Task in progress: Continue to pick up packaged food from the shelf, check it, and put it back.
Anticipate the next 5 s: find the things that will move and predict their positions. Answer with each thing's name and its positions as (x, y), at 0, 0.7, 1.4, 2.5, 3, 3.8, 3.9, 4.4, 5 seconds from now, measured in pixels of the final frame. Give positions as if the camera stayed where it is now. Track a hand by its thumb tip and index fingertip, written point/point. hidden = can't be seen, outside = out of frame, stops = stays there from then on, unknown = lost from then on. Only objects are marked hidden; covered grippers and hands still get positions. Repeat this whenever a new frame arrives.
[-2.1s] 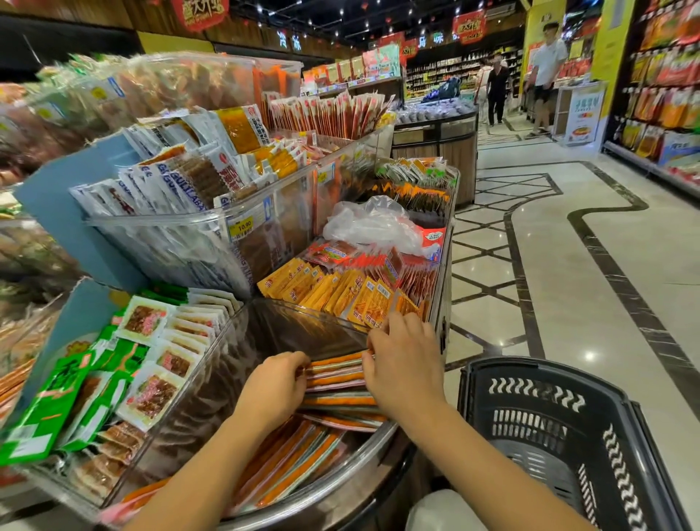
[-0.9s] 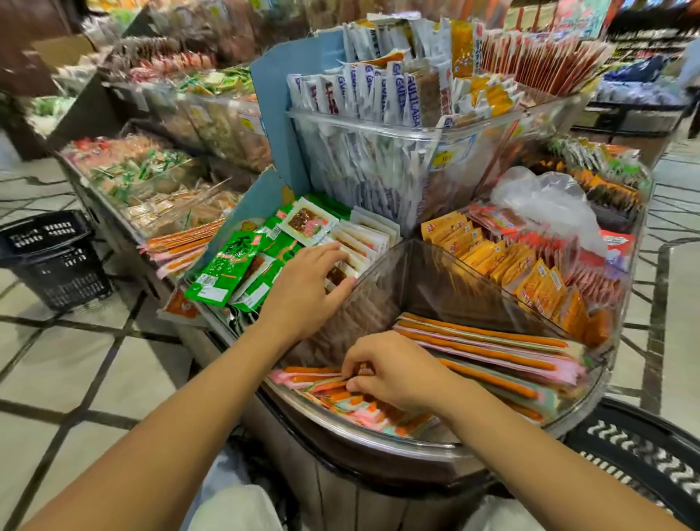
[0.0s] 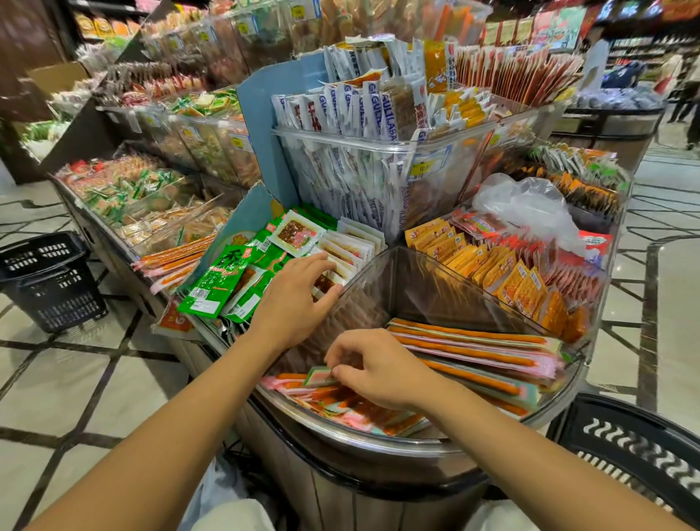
orange snack stick in green-edged wrapper: (326, 377) (432, 309) (453, 318) (450, 276) (372, 284) (443, 286) (455, 287) (463, 310) (482, 325)
left hand: (339, 286)/(334, 268) (354, 283)/(351, 277) (442, 369)/(431, 367) (414, 352)/(413, 345) (352, 281)/(348, 279) (422, 355)/(421, 349) (417, 358)/(411, 353) (403, 336)/(392, 324) (413, 308)/(417, 313)
right hand: (332, 367)/(327, 371) (451, 260)/(445, 241) (473, 226)/(488, 208) (428, 290)/(441, 294) (400, 296)/(398, 284) (447, 266)/(456, 269) (471, 240)/(475, 240) (536, 269)/(517, 284) (516, 327)/(529, 323)

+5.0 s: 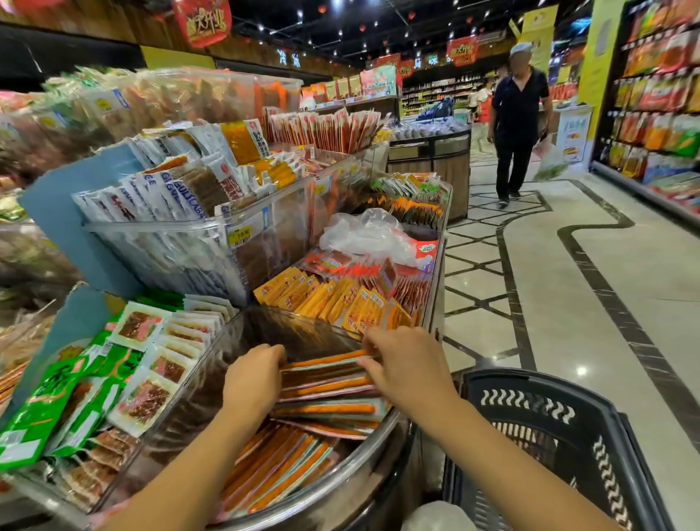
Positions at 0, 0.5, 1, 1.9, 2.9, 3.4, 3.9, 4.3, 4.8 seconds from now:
orange snack stick in pink-edged wrapper: hidden hidden hidden (179, 492) (244, 381) (260, 356) (268, 325) (286, 328) (228, 339)
left hand: (279, 360)/(285, 364) (283, 362)/(290, 349) (187, 373)/(187, 355) (190, 369)/(188, 349) (207, 373)/(205, 361) (254, 407)/(249, 410) (248, 410)/(242, 405) (238, 401)/(236, 397) (199, 379)/(190, 371)
right hand: (351, 352)/(363, 344) (348, 352)/(360, 334) (224, 427)/(220, 418) (201, 489)/(194, 481) (256, 312)/(261, 346) (265, 302)/(266, 329) (246, 326)/(265, 342) (234, 377)/(222, 359) (243, 340)/(244, 339)

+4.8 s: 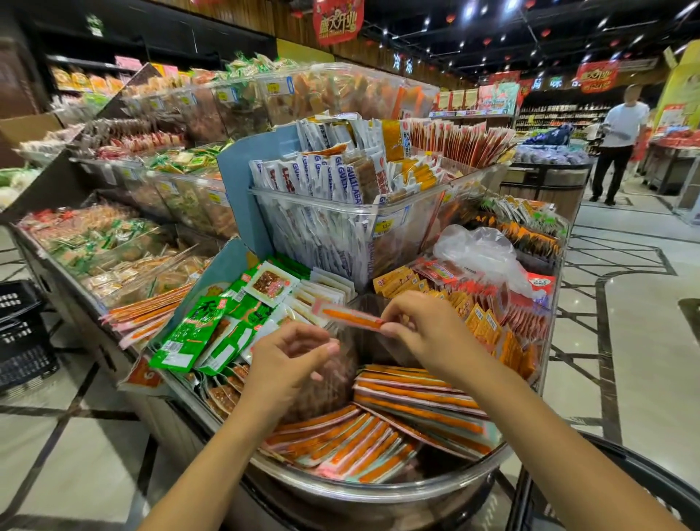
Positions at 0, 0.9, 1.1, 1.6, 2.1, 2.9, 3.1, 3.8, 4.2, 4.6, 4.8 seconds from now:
orange snack stick in pink-edged wrapper: (355, 319) (398, 298) (392, 304) (438, 347) (443, 371) (450, 376) (450, 376) (450, 376) (450, 376) hidden hidden
orange snack stick in pink-edged wrapper: hidden hidden hidden hidden hidden hidden hidden (288, 441) (334, 380) (376, 364) (379, 372)
left hand: (336, 347)/(329, 337) (356, 352)/(346, 349) (337, 347)/(330, 341) (378, 360)/(374, 350) (391, 363)/(394, 359) (316, 335)/(310, 323) (313, 337)/(309, 319) (313, 337)/(309, 317) (315, 337)/(309, 317) (314, 336)/(311, 317) (319, 339)/(316, 331)
right hand: (378, 324)/(380, 323) (443, 255)/(439, 269) (459, 262)/(449, 280) (505, 321)/(495, 305) (486, 378)/(496, 368) (366, 382)/(367, 368) (316, 408)/(321, 409) (298, 441)/(292, 427) (322, 369)/(330, 367) (392, 312)/(391, 334) (418, 299)/(401, 298)

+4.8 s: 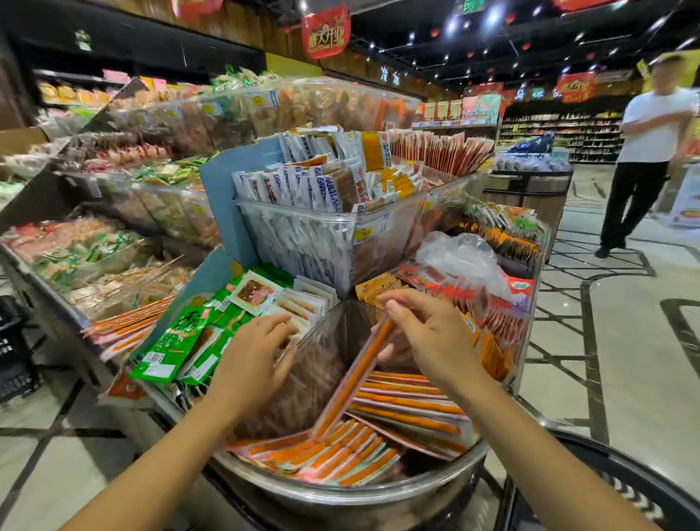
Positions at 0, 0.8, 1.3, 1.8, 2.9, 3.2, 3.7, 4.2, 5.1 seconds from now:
orange snack stick in pink-edged wrapper: (355, 374) (376, 349) (382, 334) (324, 334) (433, 326) (435, 358) (435, 374) (418, 374) (418, 374)
left hand: (301, 345)/(298, 337) (367, 402)/(369, 394) (335, 380)/(338, 378) (290, 314)/(306, 321) (387, 384)/(384, 374) (363, 368)/(366, 370) (366, 369)/(378, 362) (329, 342)/(340, 330) (306, 347)/(307, 316)
right hand: (392, 302)/(376, 302) (371, 343)/(375, 348) (389, 337)/(406, 341) (347, 344)/(348, 339) (418, 321)/(428, 325) (430, 337)/(442, 341) (451, 368)/(450, 371) (418, 360)/(415, 355) (311, 449)/(290, 444)

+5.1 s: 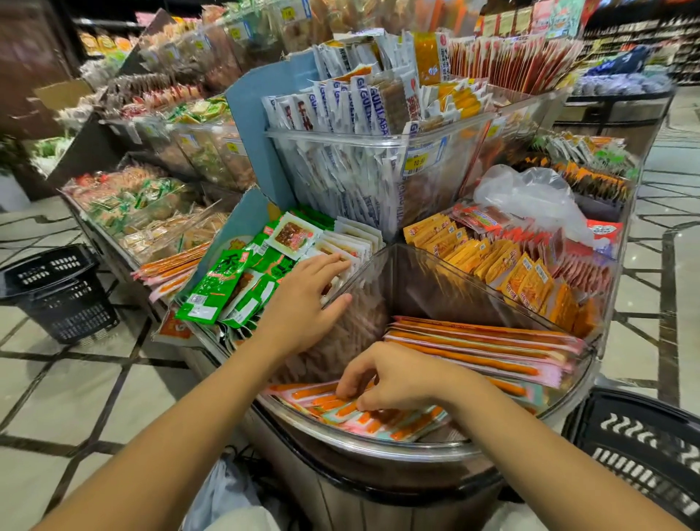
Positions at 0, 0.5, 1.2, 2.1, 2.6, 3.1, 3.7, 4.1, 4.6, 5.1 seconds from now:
orange snack stick in green-edged wrapper: (348, 409) (348, 409) (374, 331) (430, 304) (426, 292) (460, 254) (390, 263) (470, 232) (466, 274) (475, 308)
left hand: (349, 293)/(350, 260) (350, 292)/(349, 259) (350, 295)/(348, 262) (421, 338)/(416, 342) (417, 330)/(422, 333) (409, 327)/(405, 332) (346, 272)/(341, 276) (397, 311)/(399, 294) (404, 324)/(388, 320) (405, 325)/(399, 316)
right hand: (356, 398)/(334, 391) (352, 415)/(331, 399) (359, 323)/(372, 311) (480, 214)/(465, 225) (418, 282)/(420, 289) (450, 262)/(471, 278) (425, 279)/(431, 274) (462, 224)/(478, 232) (507, 226)/(506, 245) (564, 261)/(550, 242)

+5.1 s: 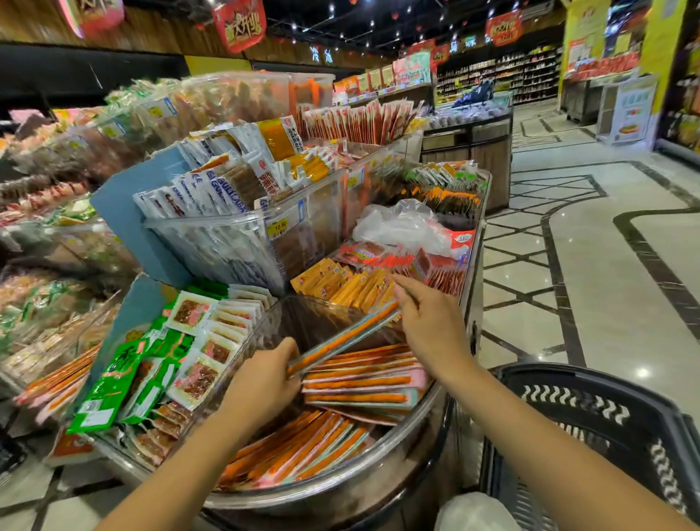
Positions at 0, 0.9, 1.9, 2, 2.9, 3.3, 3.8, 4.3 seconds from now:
orange snack stick in green-edged wrapper: (348, 338) (357, 358) (357, 358) (357, 358) (357, 358) hidden hidden hidden
orange snack stick in pink-edged wrapper: hidden hidden (255, 461) (256, 461) (293, 374) (314, 336) (321, 338) (316, 323)
left hand: (305, 368)/(296, 362) (320, 357)/(326, 340) (249, 360)/(250, 336) (250, 360)/(251, 335) (252, 358)/(253, 336) (307, 392)/(309, 383) (303, 395)/(303, 410) (301, 396)/(303, 390)
right hand: (397, 284)/(389, 270) (388, 339)/(404, 335) (264, 454)/(242, 452) (261, 455)/(244, 456) (298, 350)/(284, 357) (324, 291)/(324, 285) (343, 269)/(332, 264) (307, 346)/(311, 342)

